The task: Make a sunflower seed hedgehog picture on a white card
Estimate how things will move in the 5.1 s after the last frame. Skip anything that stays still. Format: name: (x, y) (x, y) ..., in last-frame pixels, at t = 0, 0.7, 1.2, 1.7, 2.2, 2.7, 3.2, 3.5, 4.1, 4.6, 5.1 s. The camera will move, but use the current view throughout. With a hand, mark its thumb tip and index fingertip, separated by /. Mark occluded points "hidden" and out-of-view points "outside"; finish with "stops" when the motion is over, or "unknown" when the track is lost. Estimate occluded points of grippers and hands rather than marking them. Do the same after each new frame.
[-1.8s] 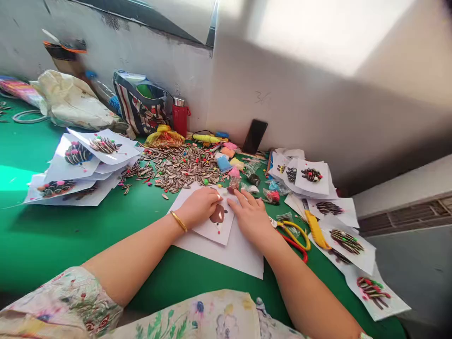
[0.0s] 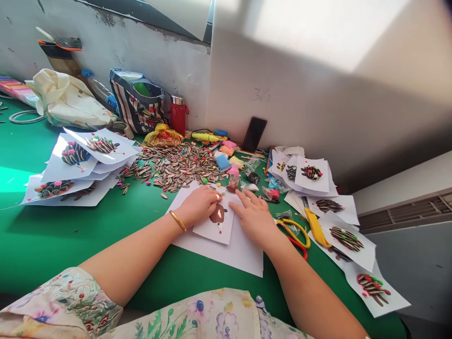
right hand: (243, 214)/(229, 204) (240, 213)/(229, 203) (233, 208)/(231, 208) (231, 217)/(229, 220) (239, 219)/(229, 215) (236, 225)/(226, 219) (237, 226)/(224, 220) (239, 224)/(227, 218) (238, 223)/(225, 216) (240, 218)/(226, 208) (240, 222)/(225, 217)

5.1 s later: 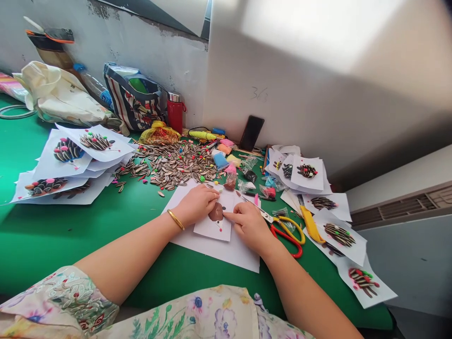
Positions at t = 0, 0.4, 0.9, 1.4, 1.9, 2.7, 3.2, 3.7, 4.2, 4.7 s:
right hand: (237, 219)/(223, 215) (235, 221)/(222, 215) (236, 217)/(222, 207) (236, 215)/(223, 204) (236, 215)/(223, 206) (236, 216)/(223, 209) (237, 215)/(224, 208) (239, 218)/(225, 214) (240, 224)/(225, 217) (240, 226)/(225, 218)

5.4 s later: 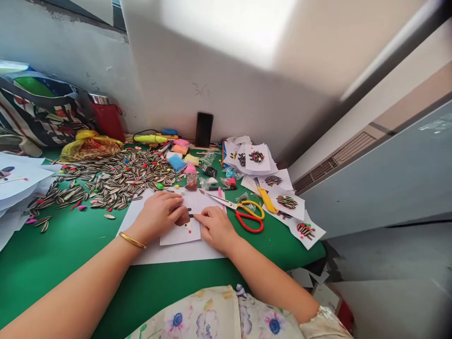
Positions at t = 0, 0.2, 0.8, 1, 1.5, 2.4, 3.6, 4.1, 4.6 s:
small pink clay tool: (220, 192) (220, 192) (220, 192) (220, 192) (220, 192) (220, 192) (220, 192) (219, 193) (198, 204)
left hand: (183, 208)/(186, 203) (191, 226)/(190, 204) (186, 215)/(190, 205) (184, 213)/(190, 206) (183, 212)/(191, 205) (181, 213)/(191, 210) (183, 213)/(190, 212) (179, 215)/(190, 206) (177, 218)/(187, 212)
right hand: (204, 227)/(192, 218) (205, 227)/(193, 218) (204, 227)/(192, 217) (204, 227)/(192, 217) (204, 227)/(192, 217) (205, 225)/(192, 211) (208, 223)/(199, 216) (217, 194)/(221, 198) (200, 205)/(198, 208)

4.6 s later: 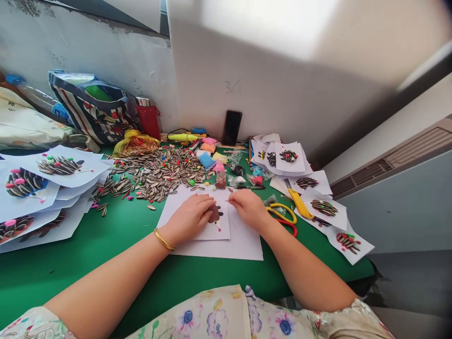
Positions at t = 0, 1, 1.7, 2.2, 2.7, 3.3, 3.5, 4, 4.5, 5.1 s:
small pink clay tool: (230, 200) (221, 207) (221, 207) (221, 207) (222, 211) (222, 210) (221, 211) (221, 210) (231, 206) (239, 221)
left hand: (210, 213)/(219, 207) (212, 233)/(218, 201) (213, 233)/(218, 201) unknown
right hand: (231, 201)/(229, 204) (227, 206)/(225, 210) (228, 206)/(226, 209) (228, 205)/(225, 208) (228, 209)/(226, 213) (227, 209)/(226, 212) (227, 209)/(225, 213) (226, 209)/(225, 212) (237, 204)/(235, 207) (233, 210)/(223, 207)

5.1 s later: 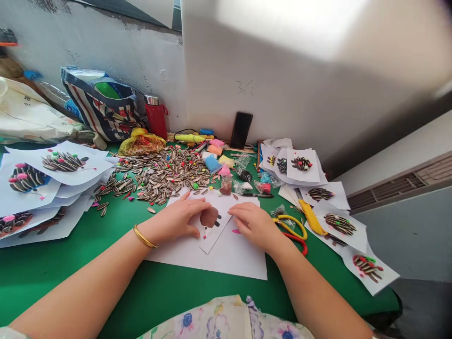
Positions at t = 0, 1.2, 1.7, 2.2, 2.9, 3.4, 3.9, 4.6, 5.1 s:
white card with brown clay hedgehog: (210, 219) (211, 221) (217, 215) (220, 215) (212, 223) stops
handful of sunflower seeds: hidden hidden hidden (161, 154) (163, 177) (175, 190) (171, 197) (156, 172) hidden
left hand: (201, 234)/(213, 210) (188, 184)/(188, 176) (192, 169)/(190, 172) (159, 143)/(160, 145) (166, 168)/(165, 166) (179, 181)/(179, 181) (173, 183)/(172, 183) (154, 153)/(158, 153) (176, 185)/(167, 170)
right hand: (237, 219)/(227, 214) (230, 217)/(223, 212) (240, 208)/(229, 200) (238, 211)/(229, 209) (244, 226)/(244, 223) (255, 220)/(254, 225) (206, 199)/(199, 199) (217, 212)/(209, 211) (233, 210)/(226, 208)

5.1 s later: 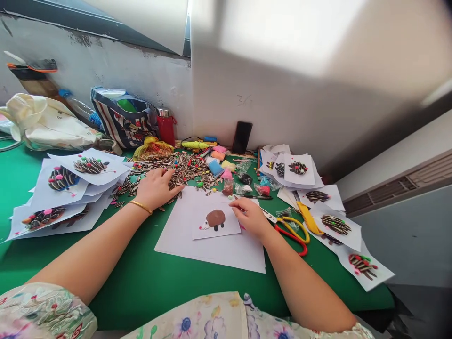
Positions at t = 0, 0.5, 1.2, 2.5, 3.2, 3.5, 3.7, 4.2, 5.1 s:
handful of sunflower seeds: hidden hidden (163, 174) hidden (182, 184) (187, 191) (191, 195) (185, 194) (191, 199)
single striped sunflower seed: hidden hidden hidden hidden (236, 199) (232, 199) (225, 202) (216, 219) (216, 219)
left hand: (184, 187)/(176, 173) (188, 173)/(184, 172) (165, 164)/(165, 163) (197, 162)/(193, 165) (185, 176)/(184, 177) (193, 183)/(191, 185) (196, 185)/(194, 189) (192, 186)/(189, 187) (198, 191)/(201, 190)
right hand: (235, 209)/(229, 207) (234, 210)/(227, 210) (231, 216)/(223, 212) (231, 214)/(226, 213) (235, 217)/(231, 219) (235, 209)/(228, 208) (230, 206)/(223, 205) (223, 207)/(215, 207) (229, 187)/(225, 190)

